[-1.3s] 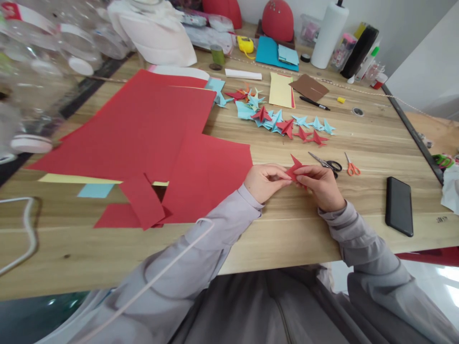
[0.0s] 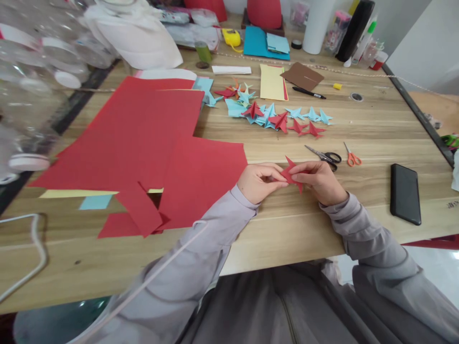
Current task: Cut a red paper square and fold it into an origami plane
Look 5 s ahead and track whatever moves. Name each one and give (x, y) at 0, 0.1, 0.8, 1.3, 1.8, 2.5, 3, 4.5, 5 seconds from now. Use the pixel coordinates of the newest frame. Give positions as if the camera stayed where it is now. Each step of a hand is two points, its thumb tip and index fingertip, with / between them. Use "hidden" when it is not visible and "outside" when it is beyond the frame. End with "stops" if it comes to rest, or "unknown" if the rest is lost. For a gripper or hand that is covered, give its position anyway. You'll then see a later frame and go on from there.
left hand: (291, 184)/(287, 183) (290, 185)/(289, 182) (292, 179)/(286, 181) (291, 175)/(282, 177) (291, 171)/(280, 174) (290, 172)/(280, 175) (291, 171)/(280, 172) (289, 173)/(278, 161) (294, 181)/(282, 165)

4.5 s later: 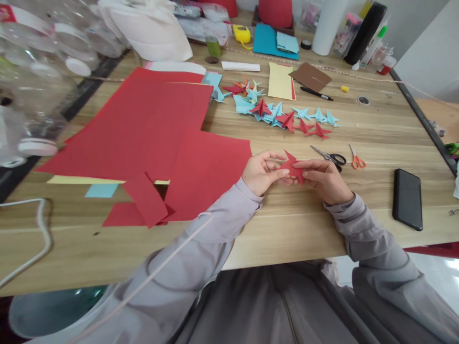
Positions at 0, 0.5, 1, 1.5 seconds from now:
left hand: (296, 171)/(284, 160) (299, 180)/(287, 164) (293, 172)/(292, 159) (287, 162)/(286, 153)

